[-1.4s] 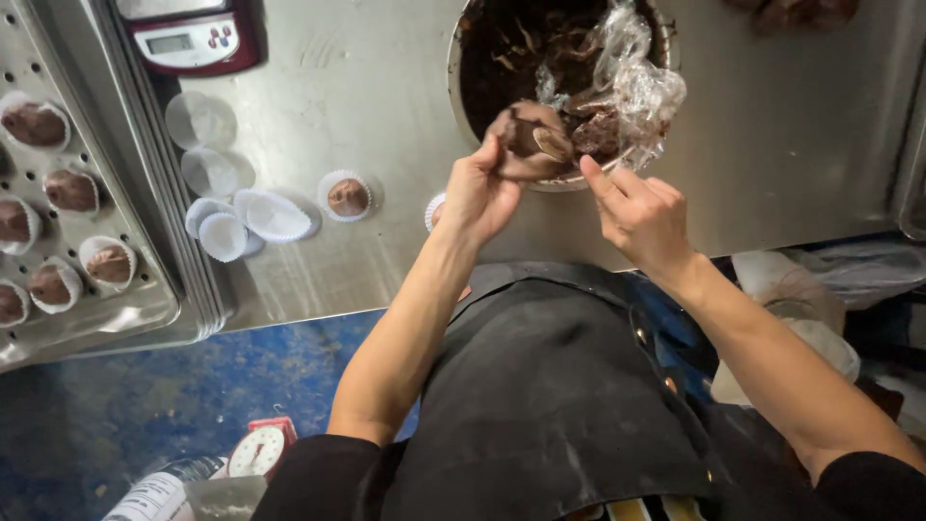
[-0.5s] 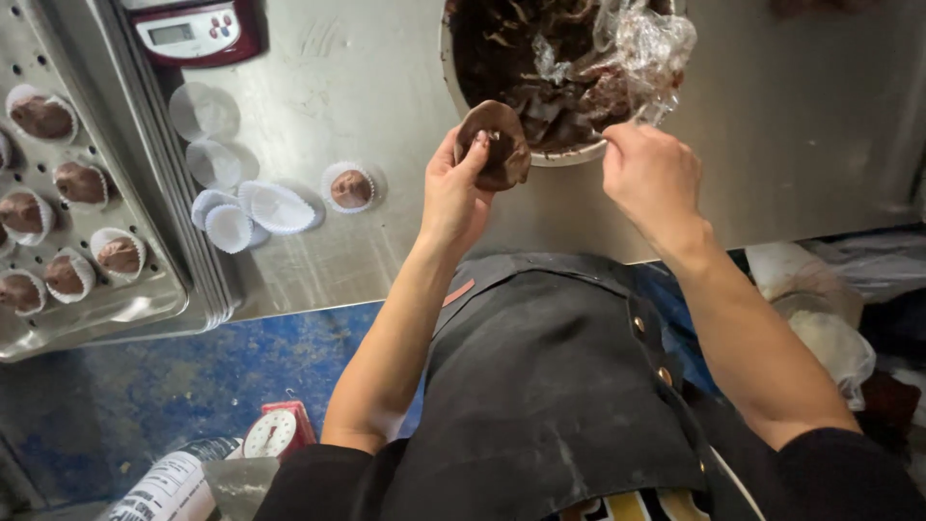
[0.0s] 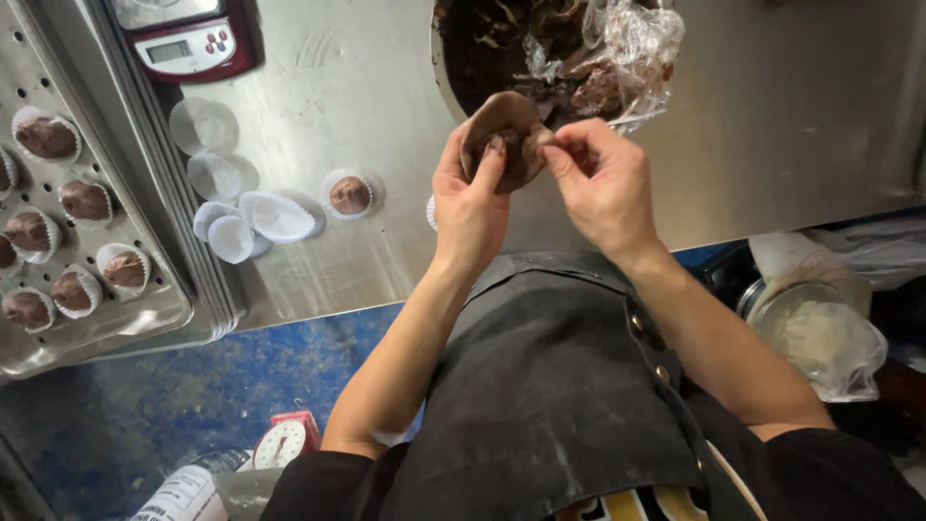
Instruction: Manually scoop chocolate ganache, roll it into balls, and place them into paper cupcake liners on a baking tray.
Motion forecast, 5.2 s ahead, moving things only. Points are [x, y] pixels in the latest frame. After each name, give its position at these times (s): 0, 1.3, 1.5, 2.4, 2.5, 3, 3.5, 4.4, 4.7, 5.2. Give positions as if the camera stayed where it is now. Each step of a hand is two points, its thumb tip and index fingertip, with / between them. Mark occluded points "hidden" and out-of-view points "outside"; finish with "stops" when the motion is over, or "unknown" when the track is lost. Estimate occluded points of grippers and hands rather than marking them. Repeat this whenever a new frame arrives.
brown filled dough piece: [505, 140] [531, 188] [519, 174] [534, 176] [539, 174] [520, 165] [521, 184] [518, 175] [516, 180] [507, 200]
left hand: [496, 143]/[493, 109] [521, 192]/[535, 139] [506, 173]/[515, 135] [492, 164]/[529, 143] [493, 167]/[527, 139] [460, 180]/[516, 145] [464, 147]/[542, 173] [465, 146]/[531, 148] [461, 149]/[510, 130] [450, 149]/[507, 174]
right hand: [543, 149]/[544, 140] [555, 191]/[555, 172] [543, 196]/[542, 167] [537, 193]/[540, 169] [537, 190]/[540, 152] [538, 185]/[538, 158] [537, 200]/[533, 181] [528, 181]/[528, 155] [537, 180]/[537, 172] [509, 224]/[487, 169]

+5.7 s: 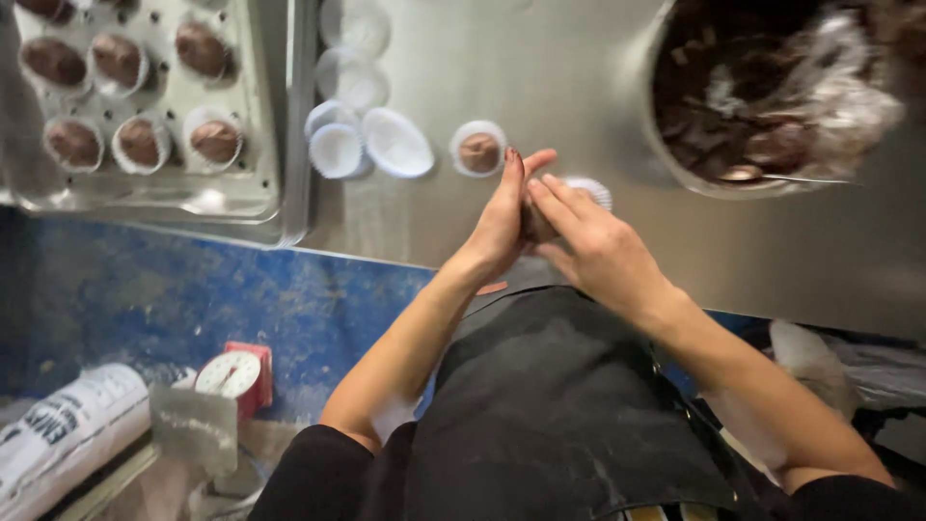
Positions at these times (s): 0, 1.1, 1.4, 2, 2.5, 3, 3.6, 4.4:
brown filled dough piece: [535, 220] [484, 188] [645, 215] [629, 209] [617, 212] stops
white paper liner: hidden [468, 187] [627, 216] [629, 207] [628, 216] stops
brown ball in paper liner: [479, 151] [479, 151] [488, 138] [465, 125] [472, 120] [429, 132] stops
brown dough piece: hidden hidden hidden hidden outside [848, 175] [569, 226] [569, 216]
left hand: [503, 155]/[550, 164] [343, 160]/[351, 145] [482, 158]/[494, 154] [484, 135]/[476, 133] [509, 134]/[489, 102] [579, 115]/[613, 92] [512, 78]/[608, 12] [546, 45]/[617, 48]
right hand: [536, 255]/[539, 187] [485, 207]/[477, 169] [629, 225]/[633, 191] [625, 234]/[632, 200] outside [898, 164]/[838, 182] [665, 42]/outside [622, 216]/[633, 197]

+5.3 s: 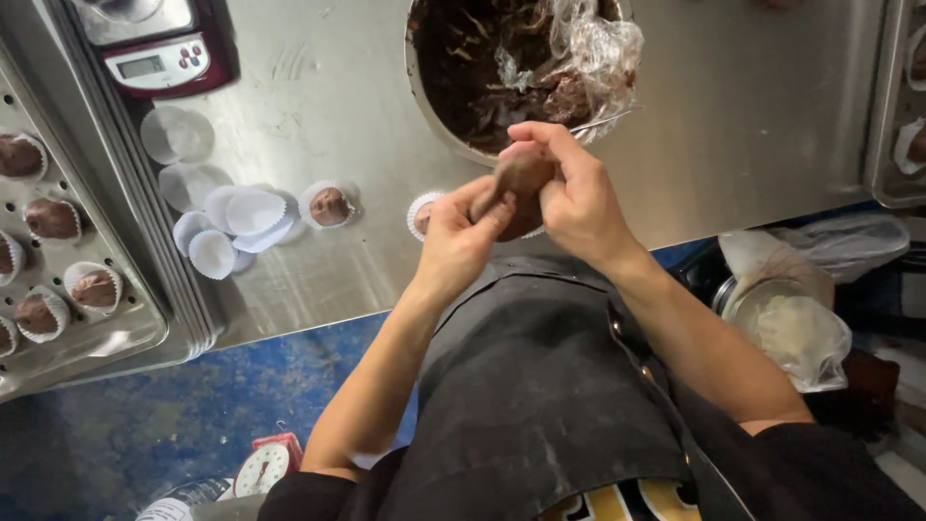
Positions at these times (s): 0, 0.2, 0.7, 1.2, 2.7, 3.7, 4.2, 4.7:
metal spoon: [590, 124] [590, 124] [590, 124] [590, 124] [562, 124] [528, 142] [568, 114] [516, 110]
brown dough piece: [515, 192] [527, 191] [482, 190] [379, 152] [526, 170] [504, 138] [359, 117] [451, 179]
left hand: [507, 197]/[519, 181] [519, 186]/[536, 171] [472, 205]/[482, 165] [385, 166]/[370, 131] [525, 171]/[532, 166] [466, 124]/[502, 110] [321, 115]/[354, 88] [433, 165]/[450, 151]
right hand: [557, 181]/[515, 134] [598, 140]/[578, 101] outside unknown

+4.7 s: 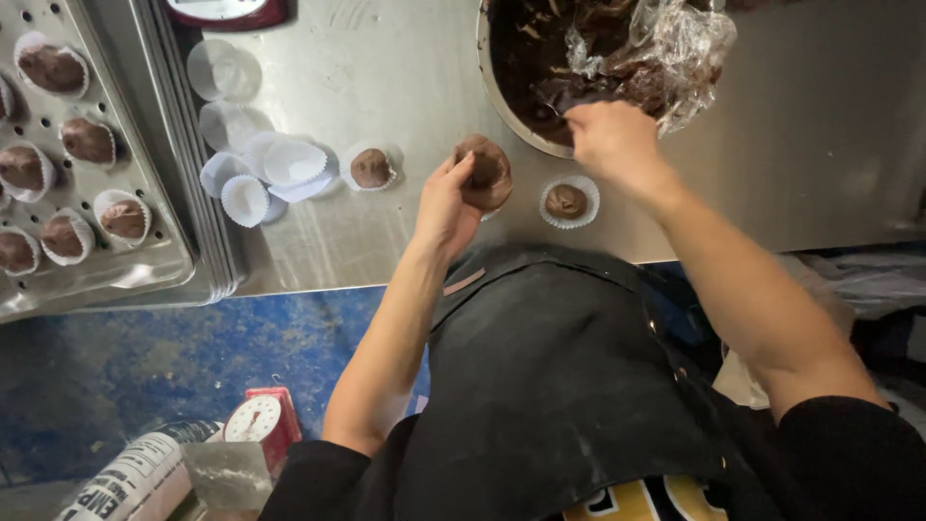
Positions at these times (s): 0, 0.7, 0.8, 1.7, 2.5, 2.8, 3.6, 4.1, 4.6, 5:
metal spoon: [558, 111] [596, 154] [623, 143] [543, 152] [595, 132] [598, 134] [629, 140] [655, 134] stops
brown dough piece: [482, 172] [466, 126] [457, 127] [501, 134] [514, 181] [517, 179] [524, 146] [532, 141] [563, 134] [583, 159]
left hand: [466, 156]/[485, 144] [440, 119]/[466, 101] [429, 118]/[453, 98] [475, 122]/[502, 106] [507, 166]/[518, 148] [505, 163]/[523, 146] [521, 133]/[526, 110] [525, 132]/[536, 105] [564, 143]/[556, 104] [578, 172]/[584, 127]
right hand: [584, 121]/[575, 114] [623, 190]/[603, 159] [646, 177]/[632, 154] [580, 194]/[566, 163] [602, 137]/[596, 132] [628, 146]/[616, 140] [630, 184]/[626, 156] [659, 151]/[658, 131] [606, 153]/[609, 138] [615, 178]/[625, 154]

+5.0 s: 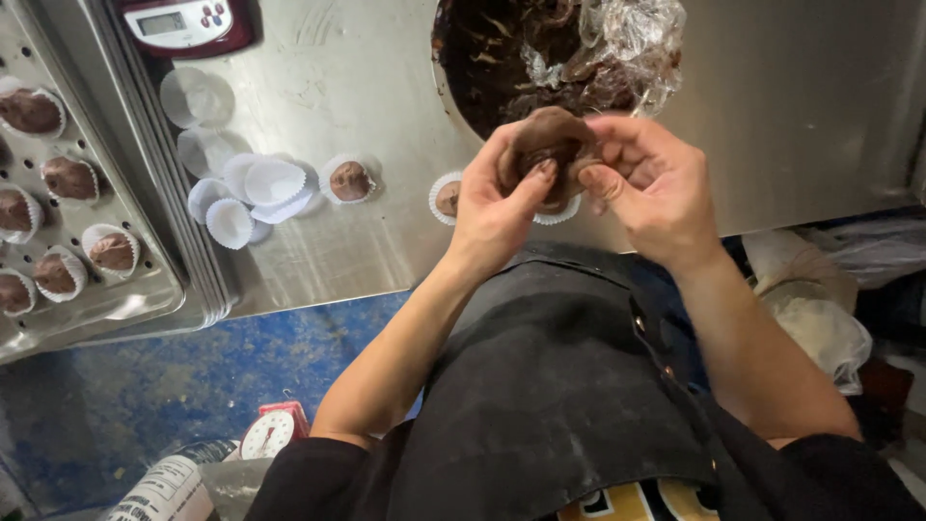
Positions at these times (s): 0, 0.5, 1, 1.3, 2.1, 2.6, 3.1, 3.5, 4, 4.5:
brown dough piece: [550, 152] [557, 171] [549, 185] [543, 168] [537, 175] [549, 197] [554, 175] [550, 182] [521, 227] [345, 232]
left hand: [546, 165]/[549, 118] [559, 173]/[575, 140] [542, 191]/[563, 142] [497, 150]/[541, 127] [491, 187]/[537, 126] [510, 149]/[586, 155] [506, 135]/[567, 136] [520, 137]/[566, 165] [493, 201]/[535, 211] [319, 260]/[336, 225]
right hand: [584, 169]/[591, 143] [584, 182]/[590, 164] [568, 194]/[566, 165] [562, 187]/[570, 152] [575, 187]/[568, 155] [579, 206]/[579, 185] [581, 180]/[589, 152] [566, 191]/[571, 172] [533, 235]/[533, 223] [356, 249]/[329, 217]

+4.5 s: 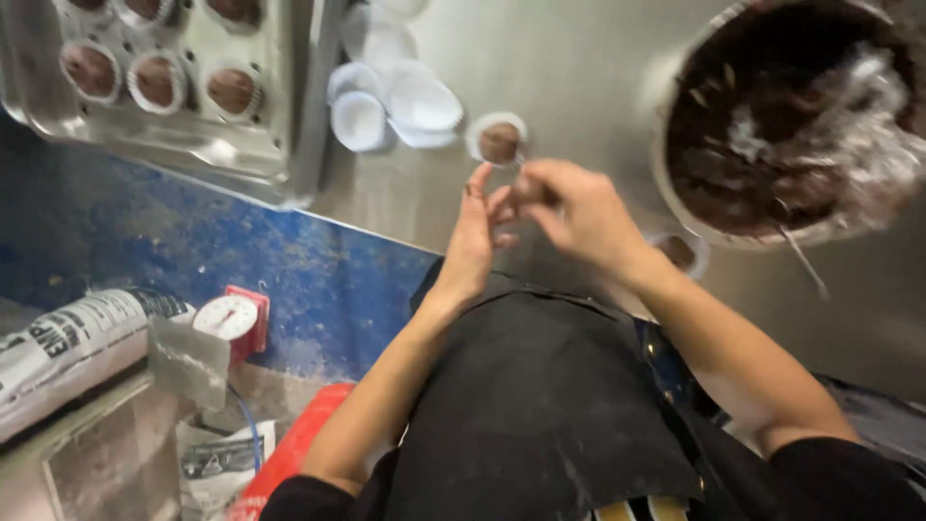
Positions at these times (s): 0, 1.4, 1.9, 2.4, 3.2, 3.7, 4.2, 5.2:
brown filled dough piece: [676, 252] [676, 252] [676, 252] [676, 252] [705, 226] hidden hidden hidden
white paper liner: [681, 255] [681, 255] [681, 255] [681, 255] [689, 221] hidden hidden hidden
brown ball in paper liner: [498, 140] [563, 132] hidden hidden hidden hidden hidden hidden
brown ball in paper liner: [629, 215] [629, 215] [629, 215] [629, 215] [643, 178] hidden hidden hidden
brown dough piece: [530, 192] [641, 126] hidden hidden hidden hidden hidden hidden
left hand: [477, 200]/[496, 172] [567, 130]/[545, 154] unknown
right hand: [527, 213]/[525, 169] [621, 138]/[628, 105] unknown

